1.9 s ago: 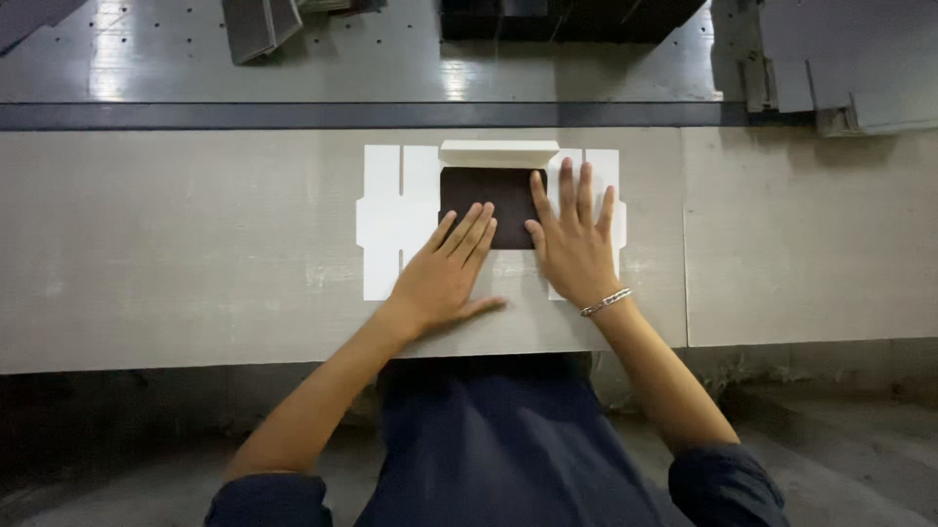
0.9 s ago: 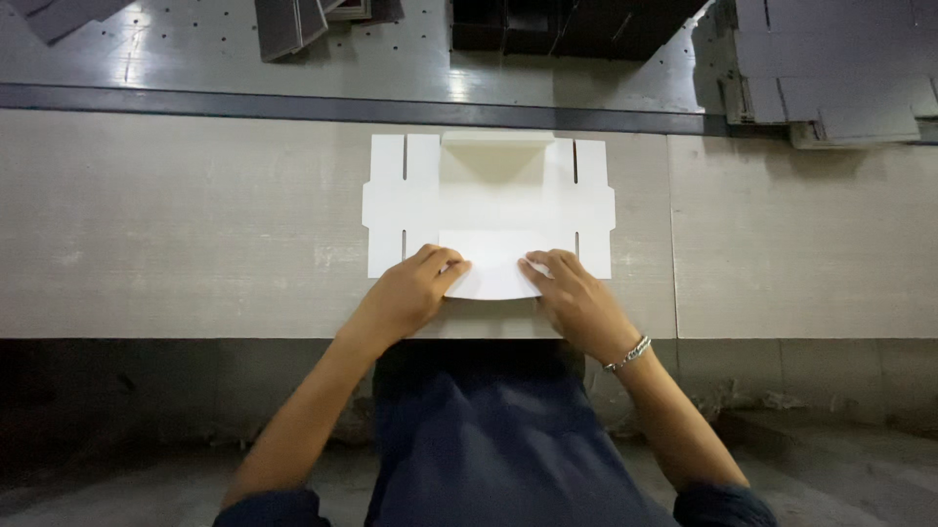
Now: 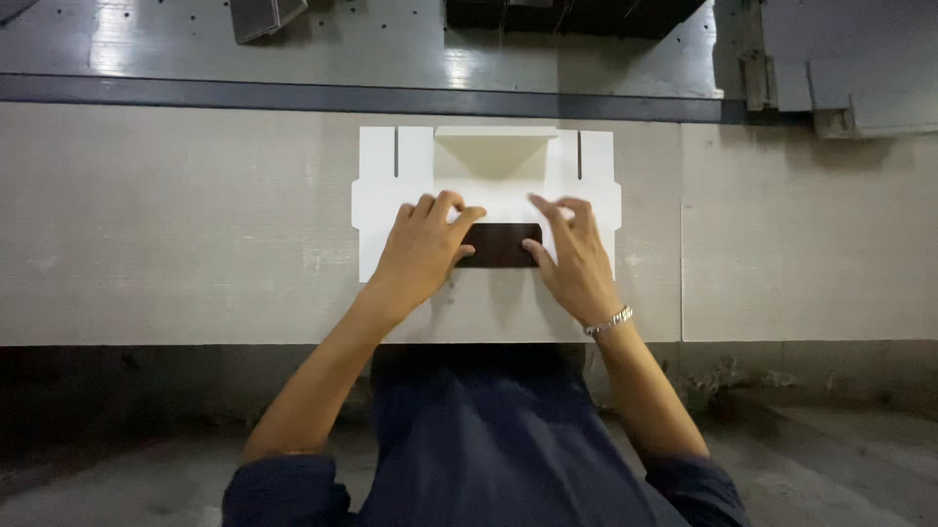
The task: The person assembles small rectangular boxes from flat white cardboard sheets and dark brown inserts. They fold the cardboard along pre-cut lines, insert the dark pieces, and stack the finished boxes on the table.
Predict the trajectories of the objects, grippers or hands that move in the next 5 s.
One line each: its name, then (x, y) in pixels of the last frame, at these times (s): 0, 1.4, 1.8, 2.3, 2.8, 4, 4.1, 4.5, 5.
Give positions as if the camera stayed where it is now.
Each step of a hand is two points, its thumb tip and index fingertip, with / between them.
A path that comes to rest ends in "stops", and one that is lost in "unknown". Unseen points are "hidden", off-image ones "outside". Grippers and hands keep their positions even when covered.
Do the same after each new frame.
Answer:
white and dark brown cardboard box blank: (487, 205) (490, 202) (492, 197) (488, 203) (507, 184) (512, 189) (516, 182) (515, 171) (517, 167)
left hand: (470, 251)/(476, 213) (478, 250)/(479, 228) (478, 216)/(487, 192) (504, 243)/(522, 234) (454, 312)/(478, 238) (441, 271)/(451, 258) (458, 238)/(439, 181) (504, 299)/(504, 222) (504, 225)/(485, 146)
right hand: (529, 241)/(533, 196) (537, 248)/(528, 231) (528, 211)/(526, 198) (525, 187)/(574, 108) (571, 208)/(575, 201) (565, 257)/(570, 226) (561, 239)/(592, 194) (540, 234)/(529, 189) (541, 218)/(548, 164)

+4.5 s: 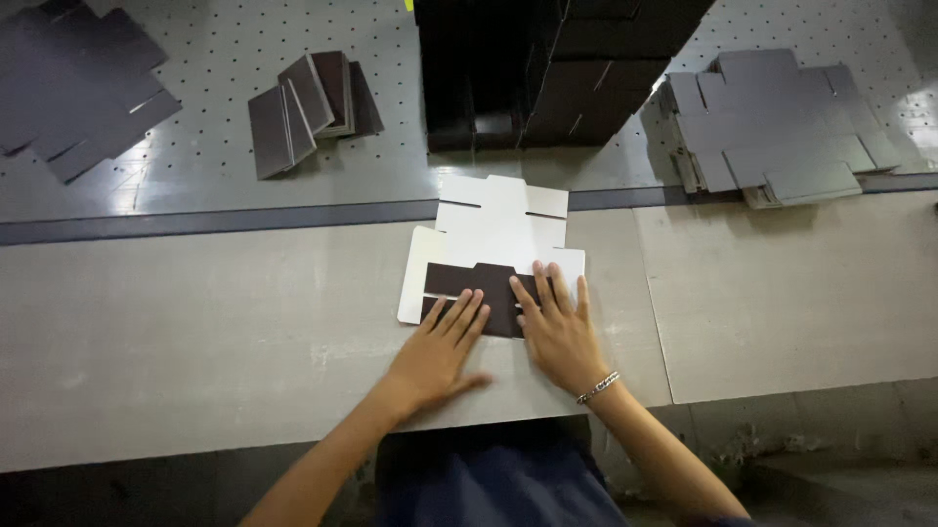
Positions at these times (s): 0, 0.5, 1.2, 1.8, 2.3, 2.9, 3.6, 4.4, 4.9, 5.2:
white and dark brown cardboard box blank: (494, 266) (495, 263) (498, 272) (496, 271) (494, 267) (490, 277) (493, 294) (518, 320) (456, 280) (480, 311)
left hand: (496, 382)/(490, 311) (490, 313)/(466, 249) (468, 353)/(475, 342) (496, 382)/(508, 335) (474, 314)/(490, 295) (491, 339)/(494, 346) (434, 347)/(430, 341) (436, 339)/(428, 320) (496, 357)/(471, 341) outside/(606, 489)
right hand: (523, 319)/(508, 281) (522, 304)/(521, 259) (529, 354)/(527, 347) (507, 366)/(507, 314) (513, 308)/(507, 290) (528, 367)/(513, 349) (466, 339)/(464, 342) (491, 453)/(486, 411) (506, 348)/(508, 349) (561, 333)/(556, 338)

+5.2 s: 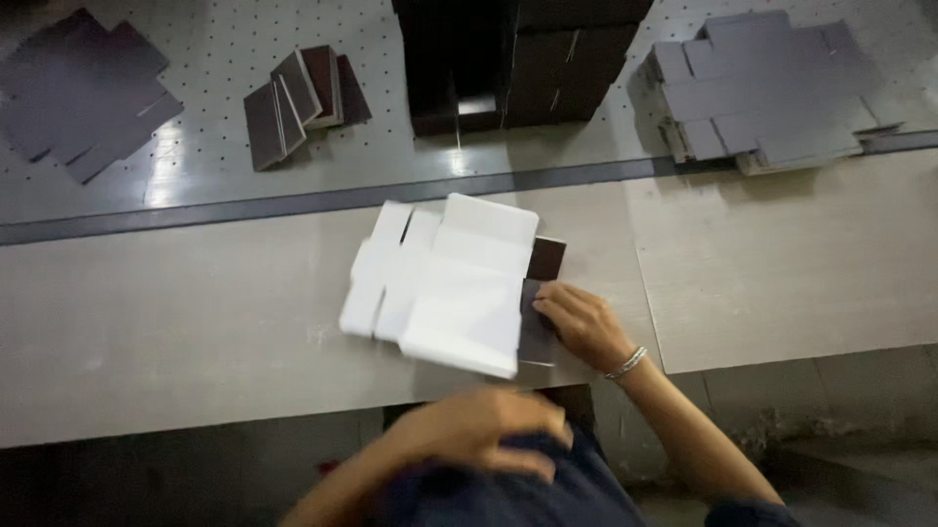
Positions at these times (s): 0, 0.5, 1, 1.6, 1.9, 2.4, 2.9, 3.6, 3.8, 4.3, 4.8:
white and dark brown cardboard box blank: (462, 285) (481, 290) (478, 291) (479, 274) (464, 274) (456, 275) (446, 249) (453, 246) (450, 236) stops
left hand: (551, 483)/(571, 444) (528, 319)/(542, 293) (529, 322)/(544, 291) (449, 319)/(448, 266) (453, 350)/(438, 293) (413, 364)/(423, 342) (419, 303)/(377, 244) (448, 294)/(429, 241) (437, 305)/(445, 301) (462, 304)/(458, 285) (458, 319)/(456, 297)
right hand: (541, 304)/(538, 310) (568, 316)/(549, 302) (562, 324)/(559, 317) (569, 301)/(629, 246) (520, 395)/(483, 345) (501, 353)/(493, 295) (491, 285)/(514, 238) (482, 282)/(481, 235) (495, 312)/(496, 315) (481, 298)/(480, 275) (471, 318)/(466, 294)

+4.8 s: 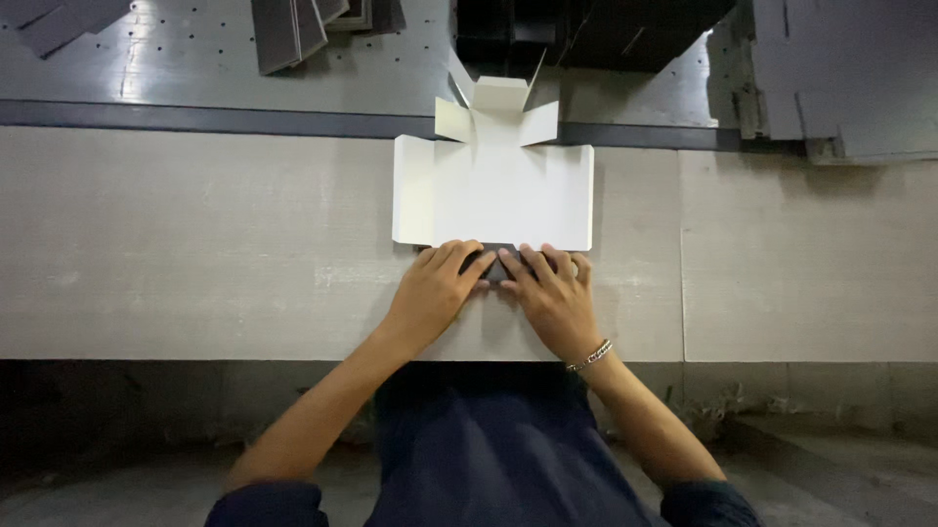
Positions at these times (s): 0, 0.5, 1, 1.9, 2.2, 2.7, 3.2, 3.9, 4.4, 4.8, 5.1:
white and dark brown cardboard box blank: (494, 190) (496, 189) (543, 238) (526, 243) (504, 195) (474, 219) (480, 226) (483, 218) (487, 228) (499, 224) (497, 222)
left hand: (487, 282)/(488, 258) (504, 236)/(510, 200) (472, 263)/(472, 269) (450, 270)/(462, 230) (428, 253)/(450, 244) (542, 356)/(522, 284) (525, 288)/(534, 256) (329, 203)/(342, 191) (434, 264)/(444, 252) (475, 242)/(497, 235) (476, 240)/(469, 237)
right hand: (502, 282)/(499, 256) (506, 235)/(517, 204) (503, 331)/(485, 286) (479, 302)/(478, 301) (544, 301)/(534, 312) (541, 290)/(526, 272) (557, 295)/(554, 261) (550, 244)/(582, 227) (548, 237)/(577, 205) (524, 247)/(510, 237) (514, 246)/(518, 242)

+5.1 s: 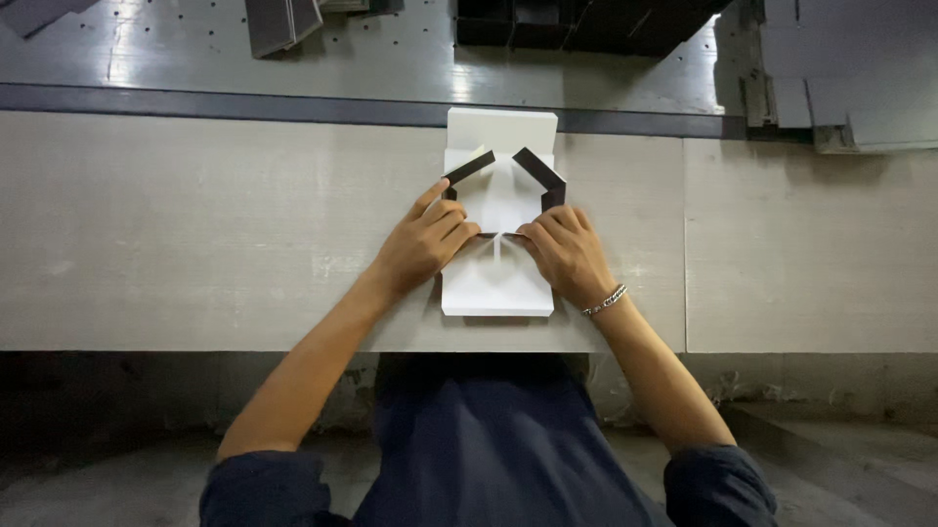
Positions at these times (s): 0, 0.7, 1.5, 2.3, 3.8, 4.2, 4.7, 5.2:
white and dark brown cardboard box blank: (500, 212) (501, 212) (501, 200) (509, 220) (508, 221) (508, 231) (521, 198) (526, 198)
left hand: (478, 231)/(471, 227) (475, 245)/(486, 233) (477, 249)/(485, 198) (448, 264)/(466, 250) (518, 314)/(508, 272) (482, 279)/(502, 282) (468, 228)/(491, 238) (514, 277)/(489, 241)
right hand: (517, 237)/(521, 232) (516, 255)/(521, 233) (538, 223)/(561, 202) (501, 266)/(505, 275) (535, 278)/(530, 263) (509, 289)/(538, 290) (546, 242)/(544, 257) (537, 281)/(530, 261)

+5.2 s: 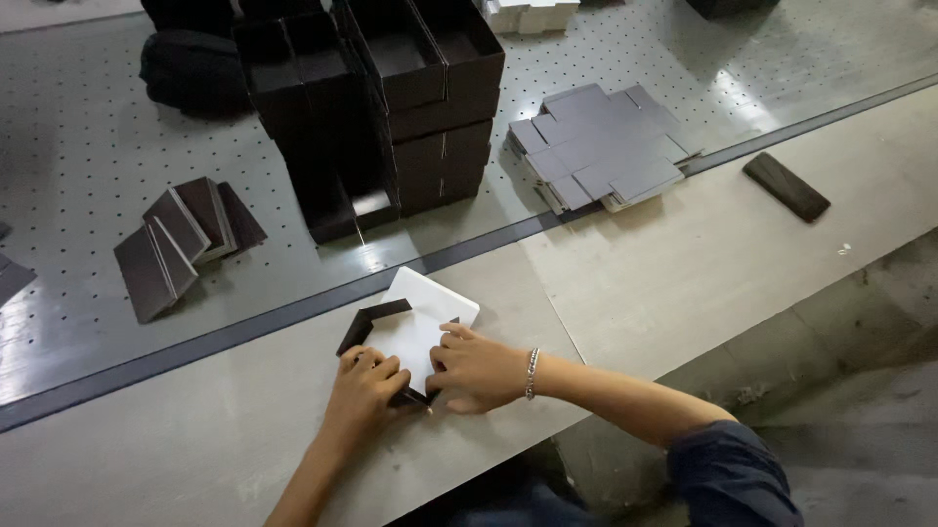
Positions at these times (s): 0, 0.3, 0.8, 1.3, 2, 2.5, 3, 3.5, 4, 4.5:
white and dark brown cardboard box blank: (410, 340) (411, 336) (419, 351) (422, 375) (400, 356) (395, 353) (394, 353) (388, 335) (393, 318) (400, 320)
left hand: (431, 409)/(396, 388) (437, 404)/(405, 381) (442, 414)/(409, 394) (413, 426)/(383, 405) (378, 360)/(368, 364) (375, 360)/(376, 361) (345, 392)/(374, 361) (365, 356)/(361, 331) (383, 360)/(368, 337) (384, 357)/(381, 351)
right hand: (447, 404)/(435, 390) (446, 400)/(431, 386) (469, 385)/(430, 358) (473, 341)/(433, 340) (415, 347)/(415, 346) (410, 353)/(406, 352) (455, 379)/(404, 344) (420, 326)/(410, 300) (416, 339)/(414, 320) (413, 358)/(395, 338)

